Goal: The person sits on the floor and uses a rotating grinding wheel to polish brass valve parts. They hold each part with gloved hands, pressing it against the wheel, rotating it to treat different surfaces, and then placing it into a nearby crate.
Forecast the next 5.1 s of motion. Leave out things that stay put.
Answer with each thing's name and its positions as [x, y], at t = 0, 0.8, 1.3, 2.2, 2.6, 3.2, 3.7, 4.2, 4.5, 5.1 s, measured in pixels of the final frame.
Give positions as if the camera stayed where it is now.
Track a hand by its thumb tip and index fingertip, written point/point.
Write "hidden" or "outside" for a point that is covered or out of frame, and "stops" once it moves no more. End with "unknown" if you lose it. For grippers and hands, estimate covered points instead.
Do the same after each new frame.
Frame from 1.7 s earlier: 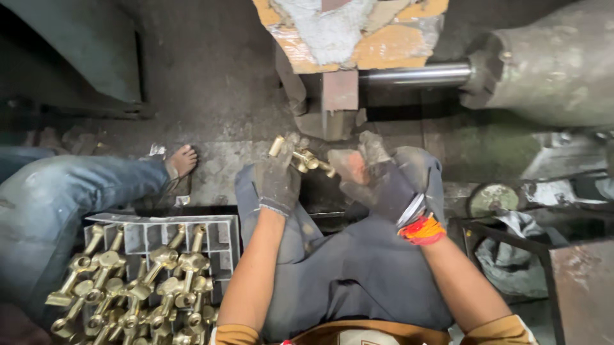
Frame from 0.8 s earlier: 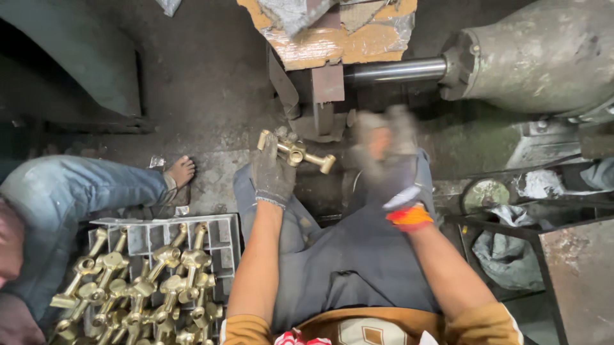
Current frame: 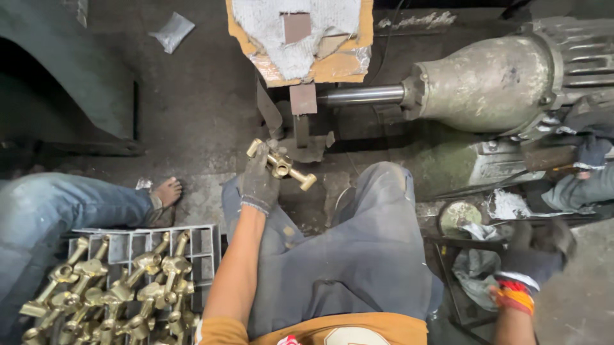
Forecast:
brass valve body: [281, 166] [281, 134] [282, 135] [279, 127] [269, 142] [279, 135] [278, 133] [267, 146] [328, 185] [341, 147]
reddish-brown polishing compound block: [505, 218] [533, 263] stops
left hand: [262, 144]/[271, 140] [271, 140]/[275, 111] [272, 143]/[274, 122] [268, 119]/[274, 123] [255, 153]/[258, 124] [272, 137]/[275, 124] [272, 138]/[275, 126] [257, 126]/[268, 126] [279, 156]/[279, 143] [329, 192]/[322, 178]
right hand: [524, 222]/[544, 216] [298, 172]/[300, 163] [280, 162]/[283, 160] [285, 144]/[284, 151] [295, 172]/[302, 150] [278, 161]/[278, 164] [281, 152]/[278, 159] [296, 175]/[284, 171] [326, 164]/[315, 157] [336, 150]/[336, 135]

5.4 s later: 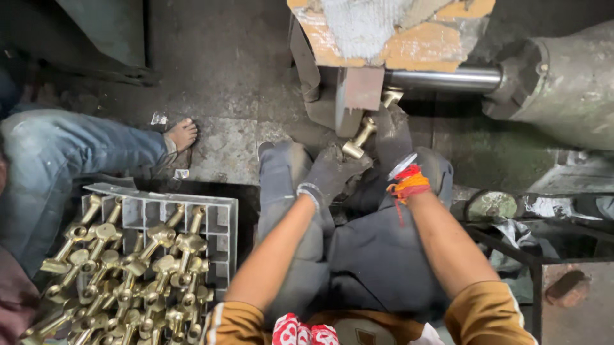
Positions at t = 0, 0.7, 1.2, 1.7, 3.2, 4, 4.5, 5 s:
brass valve body: [370, 125] [363, 138] [396, 129] [438, 181] [362, 137] [422, 207] [440, 261] [464, 286]
left hand: [368, 163]/[361, 160] [366, 143]/[362, 152] [375, 155]/[370, 154] [387, 195]/[383, 202] [372, 145]/[372, 151] [388, 227]/[383, 226] [396, 280]/[398, 256] [412, 296]/[419, 262]
right hand: [377, 115]/[374, 101] [367, 135]/[371, 128] [394, 127]/[396, 121] [423, 180]/[419, 164] [375, 125]/[373, 116] [413, 220]/[420, 209] [420, 279]/[456, 253] [446, 291]/[490, 266]

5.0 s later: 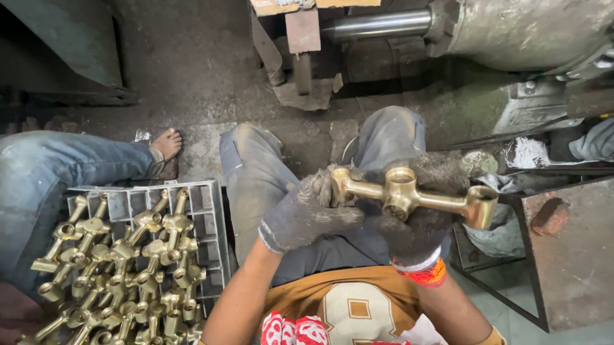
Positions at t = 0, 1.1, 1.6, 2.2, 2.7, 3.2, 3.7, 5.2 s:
brass valve body: [400, 193] [312, 118] [316, 110] [326, 107] [323, 105] [335, 140] [318, 120] [334, 125]
left hand: [356, 212]/[359, 182] [284, 116]/[297, 122] [289, 112]/[301, 120] [290, 112]/[304, 117] [287, 103]/[304, 118] [288, 117]/[304, 132] [284, 108]/[296, 119] [292, 109]/[308, 128]
right hand: [387, 203]/[421, 171] [321, 109]/[324, 105] [327, 91]/[327, 96] [337, 90]/[338, 96] [346, 102]/[342, 108] [353, 149]/[360, 131] [337, 130]/[335, 113] [359, 126]/[360, 129]

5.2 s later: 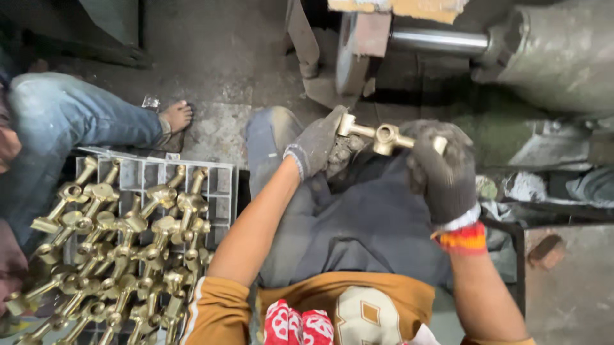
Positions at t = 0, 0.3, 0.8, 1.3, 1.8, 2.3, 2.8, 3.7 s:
brass valve body: [387, 138] [418, 203] [449, 237] [450, 245] [404, 245] [400, 174] [357, 118] [379, 121]
left hand: [340, 110]/[353, 133] [377, 144]/[394, 172] [391, 194]/[392, 180] [390, 211]/[402, 183] [392, 184]/[405, 187] [347, 124]/[373, 133] [315, 100]/[328, 119] [332, 100]/[343, 123]
right hand: [421, 147]/[420, 149] [451, 247]/[483, 218] [512, 301]/[544, 257] [497, 306]/[520, 270] [424, 298]/[434, 275] [426, 210]/[436, 196] [382, 120]/[384, 111] [411, 128]/[413, 124]

